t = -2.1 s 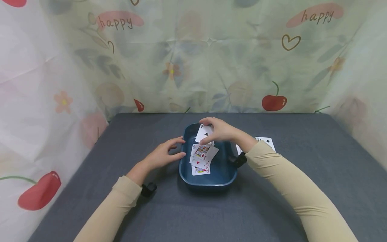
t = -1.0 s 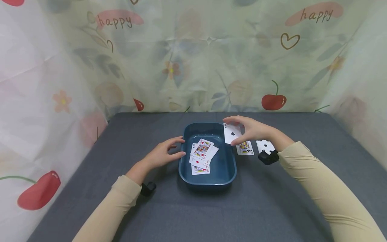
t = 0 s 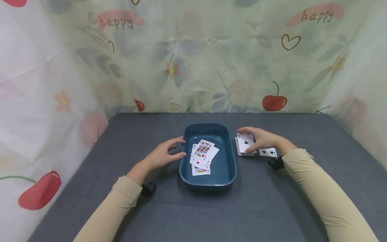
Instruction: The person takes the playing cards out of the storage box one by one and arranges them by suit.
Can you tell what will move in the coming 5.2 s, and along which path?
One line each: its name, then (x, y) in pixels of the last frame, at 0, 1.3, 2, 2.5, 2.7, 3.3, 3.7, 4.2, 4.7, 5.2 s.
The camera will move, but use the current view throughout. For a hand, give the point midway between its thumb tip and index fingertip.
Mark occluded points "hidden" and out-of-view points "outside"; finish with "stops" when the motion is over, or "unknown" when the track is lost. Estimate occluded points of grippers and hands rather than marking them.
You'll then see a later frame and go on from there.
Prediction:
queen of diamonds card: (203, 150) (203, 150) (203, 150) (203, 150) (203, 150) (203, 150) (203, 150) (202, 149) (201, 146) (199, 139)
right hand: (239, 141) (237, 143) (229, 125) (208, 122) (201, 124) (196, 135) (198, 141) (199, 145) (197, 144) (197, 137)

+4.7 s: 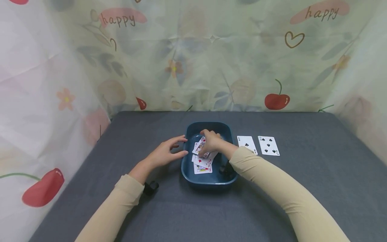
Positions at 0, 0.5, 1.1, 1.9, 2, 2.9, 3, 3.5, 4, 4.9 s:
queen of diamonds card: (203, 145) (201, 137) (215, 130) (247, 123) (252, 123) (289, 138) (291, 140) (292, 145) stops
right hand: (199, 142) (199, 136) (212, 127) (243, 122) (247, 122) (282, 137) (284, 139) (285, 144) (285, 145) (258, 124)

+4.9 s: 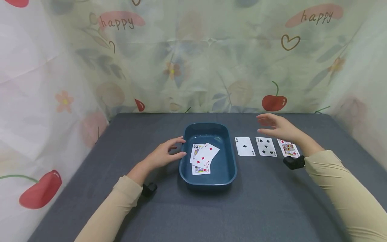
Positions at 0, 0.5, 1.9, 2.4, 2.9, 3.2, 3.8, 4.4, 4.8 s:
two of diamonds card: (206, 155) (206, 155) (206, 155) (204, 156) (205, 156) (204, 156) (202, 154) (197, 146) (202, 139)
right hand: (255, 125) (228, 122) (199, 140) (200, 147) (200, 148) (199, 148) (198, 149) (195, 142) (199, 136)

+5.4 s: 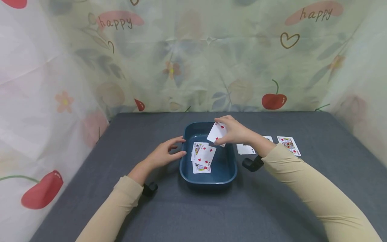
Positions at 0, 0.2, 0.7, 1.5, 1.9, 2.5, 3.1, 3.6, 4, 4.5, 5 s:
two of diamonds card: (217, 133) (225, 132) (238, 133) (267, 133) (278, 133) (289, 142) (290, 144) stops
right hand: (214, 130) (221, 129) (232, 131) (261, 132) (272, 132) (281, 140) (282, 143) (281, 143) (281, 144) (274, 135) (252, 123)

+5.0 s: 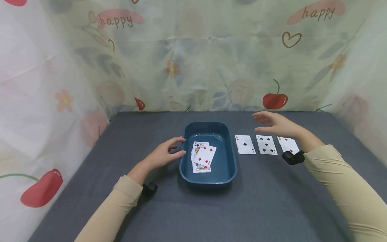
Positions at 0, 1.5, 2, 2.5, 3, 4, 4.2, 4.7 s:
four of diamonds card: (206, 155) (206, 155) (206, 155) (205, 155) (204, 154) (201, 145) (204, 142) (217, 136)
right hand: (252, 123) (196, 132) (195, 142) (197, 148) (197, 150) (197, 141) (200, 139) (214, 133)

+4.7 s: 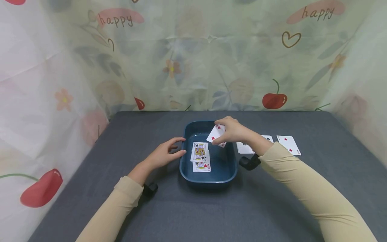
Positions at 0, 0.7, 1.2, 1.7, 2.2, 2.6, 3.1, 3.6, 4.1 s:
four of diamonds card: (217, 135) (246, 131) (266, 130) (276, 133) (286, 138) (288, 141) stops
right hand: (214, 132) (240, 128) (257, 128) (268, 132) (277, 137) (278, 141) stops

